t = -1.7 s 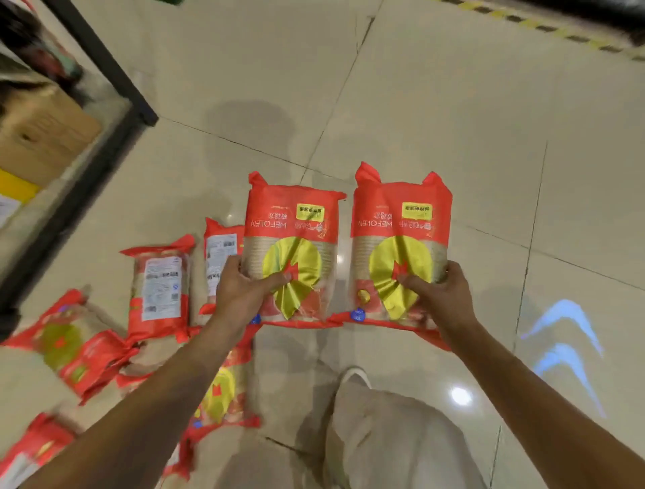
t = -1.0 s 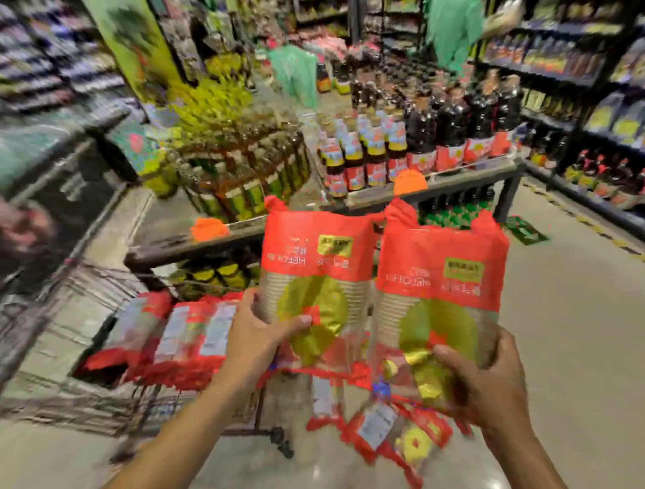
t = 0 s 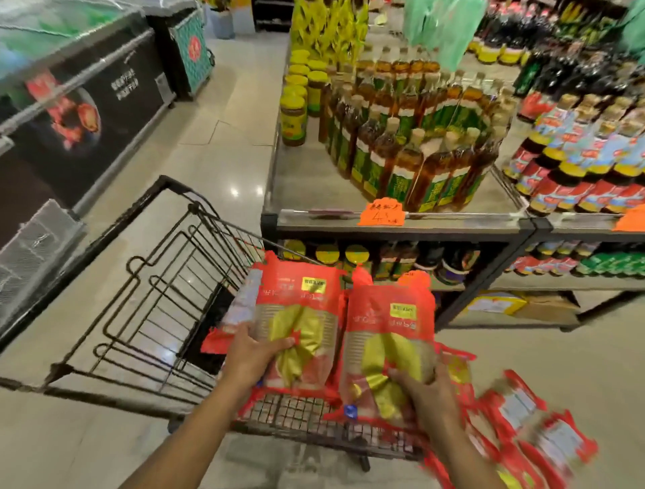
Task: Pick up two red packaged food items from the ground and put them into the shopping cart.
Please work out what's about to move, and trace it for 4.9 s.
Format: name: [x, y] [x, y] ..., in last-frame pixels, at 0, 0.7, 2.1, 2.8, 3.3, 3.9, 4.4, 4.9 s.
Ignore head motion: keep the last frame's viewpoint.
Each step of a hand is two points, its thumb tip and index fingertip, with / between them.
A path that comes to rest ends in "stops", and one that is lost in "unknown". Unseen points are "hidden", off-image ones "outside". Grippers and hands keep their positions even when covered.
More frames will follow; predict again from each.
red noodle package: [297, 328] [313, 320] [312, 302] stops
red noodle package: [388, 348] [374, 329] stops
red noodle package: [482, 436] [482, 436] [482, 436] [482, 436] [469, 460] [494, 448] [588, 446] outside
red noodle package: [519, 472] [519, 472] [519, 472] [519, 472] [519, 472] [555, 488] outside [463, 460]
left hand: [295, 347]/[274, 328] [306, 314]/[301, 300] outside [631, 485]/[630, 441] [469, 463]/[456, 445] [499, 451]/[483, 430] [610, 459]/[536, 402] outside
right hand: [383, 371]/[410, 371] [366, 340]/[385, 342] unknown

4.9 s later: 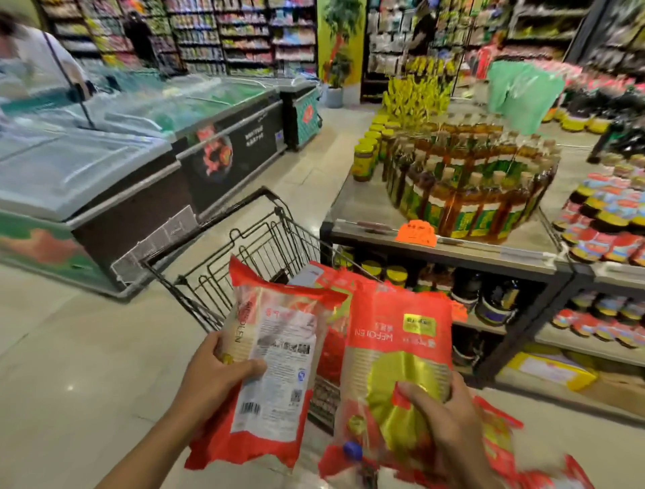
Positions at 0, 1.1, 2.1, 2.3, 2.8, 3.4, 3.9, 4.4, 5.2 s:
red noodle package: [270, 371] [296, 264] [276, 256] [276, 256] hidden hidden hidden hidden hidden
red noodle package: [395, 381] [345, 307] stops
red noodle package: [554, 479] [554, 479] [554, 479] [554, 479] [554, 479] [554, 479] [554, 479] outside [634, 426]
left hand: [270, 374]/[246, 344] [296, 258]/[289, 260] [267, 244]/[285, 223] [278, 275]/[307, 244] outside outside outside outside/[545, 480] outside/[633, 401]
right hand: [390, 383]/[417, 366] [332, 276]/[357, 287] [273, 262]/[308, 256] [278, 305]/[332, 311] outside outside outside outside outside

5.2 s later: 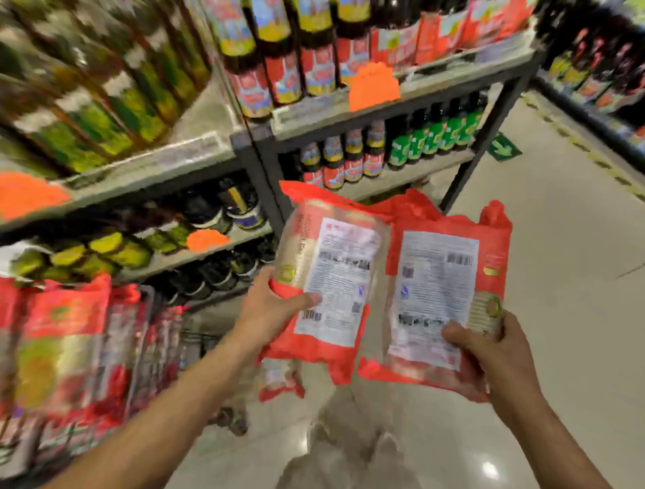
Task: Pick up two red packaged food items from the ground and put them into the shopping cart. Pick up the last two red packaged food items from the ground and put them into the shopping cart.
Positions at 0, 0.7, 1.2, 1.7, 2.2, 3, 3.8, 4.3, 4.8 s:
red noodle package: [331, 280] outside outside outside outside outside stops
red noodle package: [441, 297] outside outside [1, 363] [12, 358] outside stops
right hand: [442, 334]/[466, 311] outside outside outside outside unknown

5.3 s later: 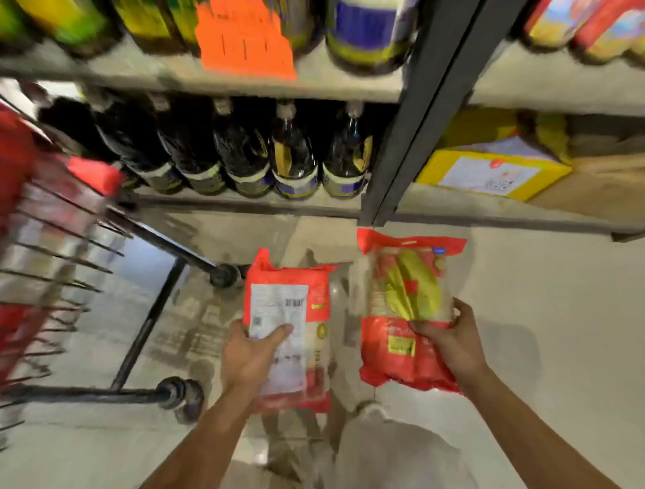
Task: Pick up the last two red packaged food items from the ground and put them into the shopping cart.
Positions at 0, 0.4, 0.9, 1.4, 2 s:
red noodle package: [288, 336] [142, 477] hidden hidden outside

